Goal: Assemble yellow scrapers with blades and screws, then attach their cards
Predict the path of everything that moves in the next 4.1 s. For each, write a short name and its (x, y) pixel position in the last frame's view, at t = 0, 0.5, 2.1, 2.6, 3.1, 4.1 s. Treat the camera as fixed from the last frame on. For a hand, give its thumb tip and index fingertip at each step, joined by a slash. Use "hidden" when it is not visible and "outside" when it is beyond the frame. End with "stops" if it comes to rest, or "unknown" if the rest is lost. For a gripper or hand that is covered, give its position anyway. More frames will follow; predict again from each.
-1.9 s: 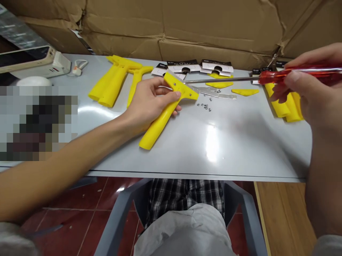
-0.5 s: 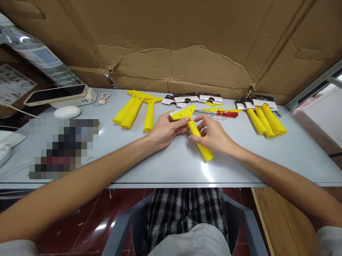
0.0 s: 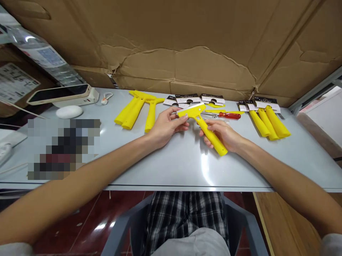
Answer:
yellow scraper with blade: (204, 128) (205, 129) (204, 128) (203, 129) (204, 129) (229, 107)
black and white packaging card: (170, 101) (170, 101) hidden hidden (191, 93) (197, 124)
left hand: (189, 117)/(183, 112) (188, 109)/(189, 115) unknown
right hand: (206, 129)/(200, 126) (198, 143)/(205, 123) (200, 127)/(203, 121) (201, 128)/(203, 121) (202, 127)/(202, 121) (227, 99)/(231, 105)

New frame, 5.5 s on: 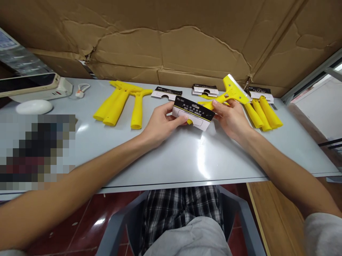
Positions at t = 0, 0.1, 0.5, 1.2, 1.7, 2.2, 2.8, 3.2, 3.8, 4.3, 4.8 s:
yellow scraper with blade: (222, 99) (223, 98) (209, 110) (197, 102) (199, 123) (193, 138) (197, 135) (191, 139) (190, 136) stops
black and white packaging card: (193, 114) (194, 113) (199, 120) (192, 110) (207, 100) (194, 109) (183, 115) (184, 117) (186, 114) (189, 117) (189, 117)
left hand: (193, 116)/(188, 112) (194, 115)/(187, 109) (197, 121)/(188, 106) (195, 116)/(192, 113) (202, 136)/(200, 134) (189, 112)/(187, 113) (175, 117)/(177, 109) (173, 118)/(174, 112) (174, 110)/(174, 101) (176, 146)/(173, 128) (175, 145)/(171, 127)
right hand: (211, 100)/(216, 99) (212, 98)/(217, 98) (198, 113)/(204, 116) (198, 114)/(196, 114) (212, 99)/(215, 102) (190, 129)/(189, 117) (192, 127)/(192, 123) (192, 132)/(186, 128) (195, 123)/(192, 123) (197, 145)/(196, 129) (198, 151)/(201, 130)

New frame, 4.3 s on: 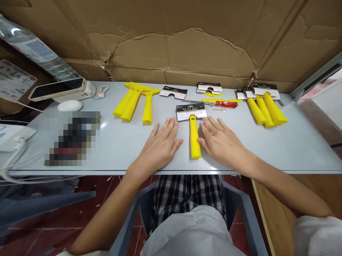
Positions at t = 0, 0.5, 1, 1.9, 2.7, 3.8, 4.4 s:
yellow scraper with blade: (194, 132) (194, 132) (194, 132) (197, 135) (211, 129) (263, 107) (263, 108)
black and white packaging card: (191, 112) (191, 112) (191, 112) (186, 111) (196, 108) (253, 89) (251, 87)
left hand: (180, 140)/(178, 124) (180, 138)/(177, 123) (182, 138)/(178, 122) (177, 110)/(175, 101) (188, 103)/(187, 101) (185, 105)/(186, 100) (186, 106)/(186, 101)
right hand: (199, 139)/(199, 125) (201, 145)/(204, 126) (202, 137)/(207, 121) (191, 120)/(192, 119) (203, 121)/(202, 121) (258, 95)/(261, 91) (252, 88)/(255, 85)

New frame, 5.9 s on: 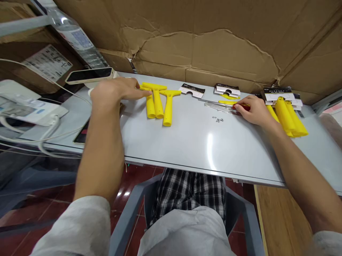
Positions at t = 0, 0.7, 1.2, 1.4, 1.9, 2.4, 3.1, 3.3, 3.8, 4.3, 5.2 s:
yellow scraper body: (158, 101) (159, 106) (200, 112) (207, 116) (214, 121) (220, 127) (218, 126) stops
left hand: (153, 95)/(138, 90) (165, 102)/(155, 101) (203, 104)/(200, 98) (210, 115)/(202, 100) (210, 115)/(210, 113) (212, 114)/(209, 100) (209, 110)/(210, 111) (208, 111)/(209, 110) (211, 114)/(210, 112) stops
right hand: (236, 106)/(235, 107) (236, 107)/(234, 108) (235, 109)/(234, 107) (235, 108)/(234, 107) (234, 102)/(232, 104) (220, 111)/(219, 106) (233, 100)/(234, 100) (239, 106)/(239, 105) (236, 111)/(235, 110) (239, 116)/(237, 117) (242, 122)/(238, 117)

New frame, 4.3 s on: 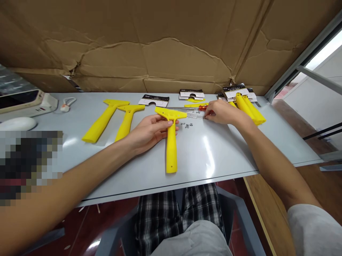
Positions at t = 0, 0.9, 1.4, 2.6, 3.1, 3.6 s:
metal scraper blade: (197, 115) (197, 117) (193, 106) (202, 125) (193, 125) (194, 127)
left hand: (175, 122)/(175, 120) (176, 122)/(176, 120) (177, 123)/(177, 121) (179, 125)/(180, 122) (180, 127)/(181, 124) (181, 127)/(180, 124)
right hand: (208, 117)/(207, 118) (213, 122)/(208, 117) (198, 113)/(201, 112) (197, 116)/(196, 115) (192, 118)/(188, 109) (192, 121)/(188, 112)

